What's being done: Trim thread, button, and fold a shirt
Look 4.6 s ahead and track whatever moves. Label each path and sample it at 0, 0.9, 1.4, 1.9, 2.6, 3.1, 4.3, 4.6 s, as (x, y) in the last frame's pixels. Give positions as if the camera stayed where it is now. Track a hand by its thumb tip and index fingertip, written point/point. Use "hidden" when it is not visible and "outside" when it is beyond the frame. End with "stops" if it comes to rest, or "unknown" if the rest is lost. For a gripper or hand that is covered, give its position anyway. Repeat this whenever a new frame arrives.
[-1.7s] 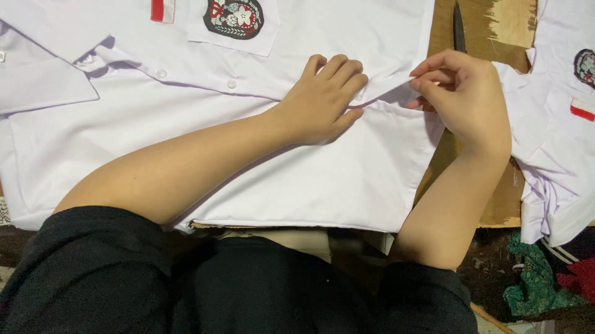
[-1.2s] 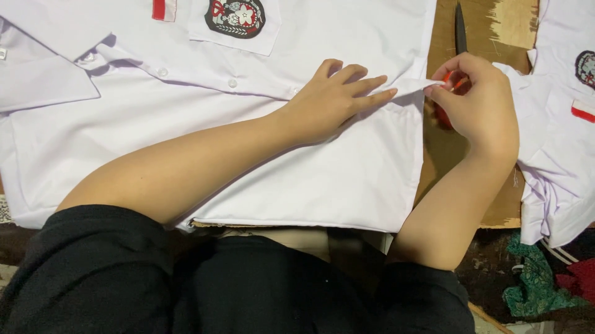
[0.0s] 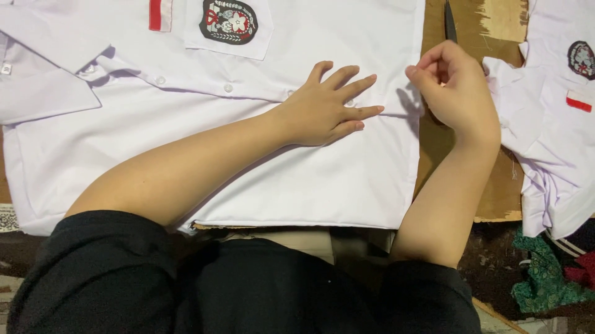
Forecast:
white short-sleeved uniform shirt with badge: (232, 96) (240, 98) (250, 101) (262, 100) (292, 111) (297, 107) (290, 87) (289, 83)
right hand: (415, 73)/(422, 77) (394, 43)/(411, 18) (396, 46)/(421, 25) (412, 53)/(428, 28) (446, 203)/(444, 221) (448, 202)/(458, 210) unknown

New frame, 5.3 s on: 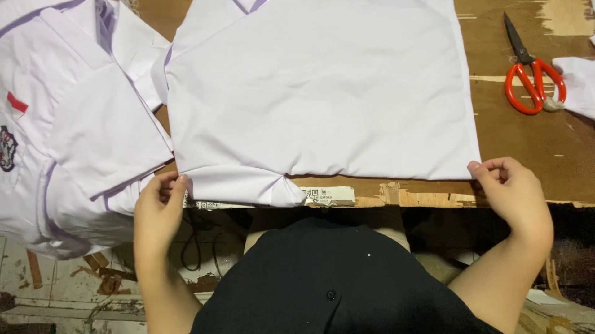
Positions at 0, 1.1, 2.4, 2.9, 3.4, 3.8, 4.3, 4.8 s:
white short-sleeved uniform shirt with badge: (316, 83) (316, 97) (319, 94) (322, 97) (319, 97) (320, 99) (319, 98) (310, 94)
left hand: (183, 177)/(179, 175) (208, 196)/(215, 182) (230, 228)/(236, 223) (231, 214)/(226, 233) (236, 231)/(241, 225) (166, 185)/(174, 188) (175, 155)/(171, 174) (177, 210)/(187, 223)
right hand: (474, 163)/(479, 173) (475, 165)/(474, 171) (441, 134)/(444, 134) (348, 142)/(344, 135) (373, 129)/(373, 129) (540, 159)/(539, 174) (485, 159)/(488, 166) (484, 172)/(491, 164)

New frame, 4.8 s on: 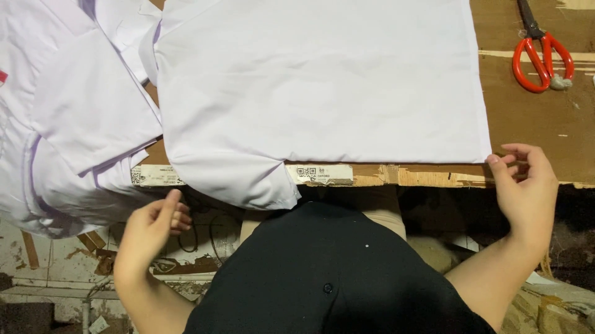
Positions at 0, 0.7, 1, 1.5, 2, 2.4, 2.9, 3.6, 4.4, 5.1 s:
white short-sleeved uniform shirt with badge: (316, 74) (318, 64) (319, 62) (312, 64) (315, 50) (314, 53) (326, 42) (308, 50) (306, 57) (305, 67)
left hand: (178, 193)/(188, 207) (241, 211)/(239, 187) (218, 217)/(217, 200) (161, 160)/(180, 162) (119, 49)/(125, 34) (192, 98)/(178, 102) (159, 33)/(157, 32) (164, 108)/(151, 100) (160, 99)/(154, 105) (155, 115)/(157, 122)
right hand: (493, 158)/(501, 151) (482, 157)/(478, 143) (492, 155)/(485, 147) (507, 127)/(507, 127) (494, 86)/(497, 80) (475, 91)/(477, 91) (505, 60)/(514, 67) (475, 111)/(479, 107) (486, 113)/(490, 119) (492, 120)/(493, 123)

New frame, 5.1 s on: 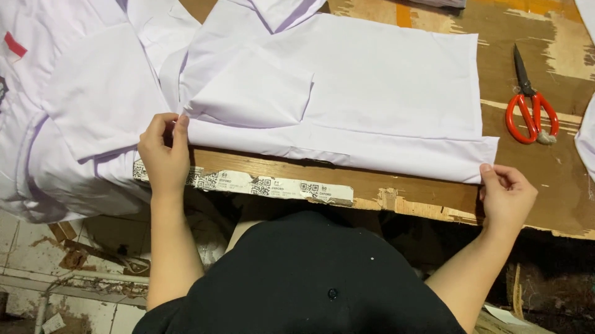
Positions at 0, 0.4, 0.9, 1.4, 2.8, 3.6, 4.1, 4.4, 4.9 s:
white short-sleeved uniform shirt with badge: (330, 95) (334, 93) (341, 101) (340, 101) (341, 98) (343, 94) (349, 95) (346, 93) (345, 98)
left hand: (182, 117)/(182, 123) (175, 133)/(179, 135) (189, 144)/(188, 142) (186, 130)/(183, 137) (190, 121)/(184, 125) (196, 124)/(192, 122) (196, 123)/(195, 123) (197, 123)/(186, 113) (327, 152)/(330, 122)
right hand: (485, 164)/(486, 167) (488, 163)/(489, 166) (492, 170)/(492, 175) (501, 159)/(506, 169) (486, 153)/(500, 155) (298, 83)/(307, 75) (315, 57)/(324, 56) (343, 74)/(352, 51) (375, 161)/(378, 133)

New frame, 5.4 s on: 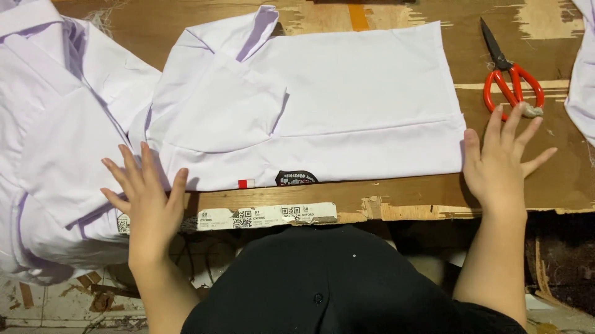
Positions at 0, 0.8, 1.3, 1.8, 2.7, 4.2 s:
white short-sleeved uniform shirt with badge: (302, 109) (310, 114) (303, 111) (308, 112) (312, 116) (322, 116)
left hand: (188, 169)/(148, 139) (223, 105)/(227, 129) (172, 57)/(214, 123) (202, 120)/(188, 129) (189, 119)/(201, 113) (197, 105)/(196, 94)
right hand: (467, 130)/(493, 107) (280, 105)/(287, 76) (275, 134)/(265, 134) (287, 140)/(296, 142) (283, 153)/(273, 129) (270, 129)/(265, 115)

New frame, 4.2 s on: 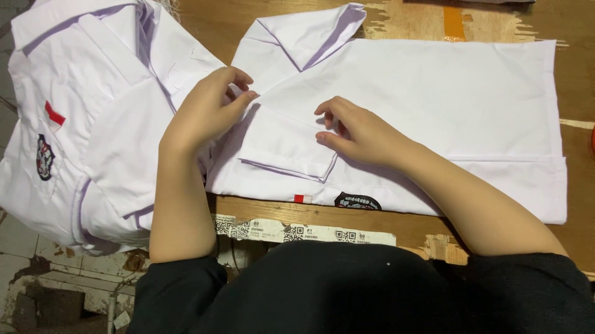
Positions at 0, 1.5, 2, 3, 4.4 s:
left hand: (250, 100)/(250, 88) (221, 193)/(210, 177) (209, 183)/(205, 187) (270, 170)/(254, 137) (260, 16)/outside
right hand: (323, 135)/(319, 118) (542, 208)/(565, 179) (548, 210)/(575, 190) (488, 187)/(513, 158) (557, 47)/(562, 34)

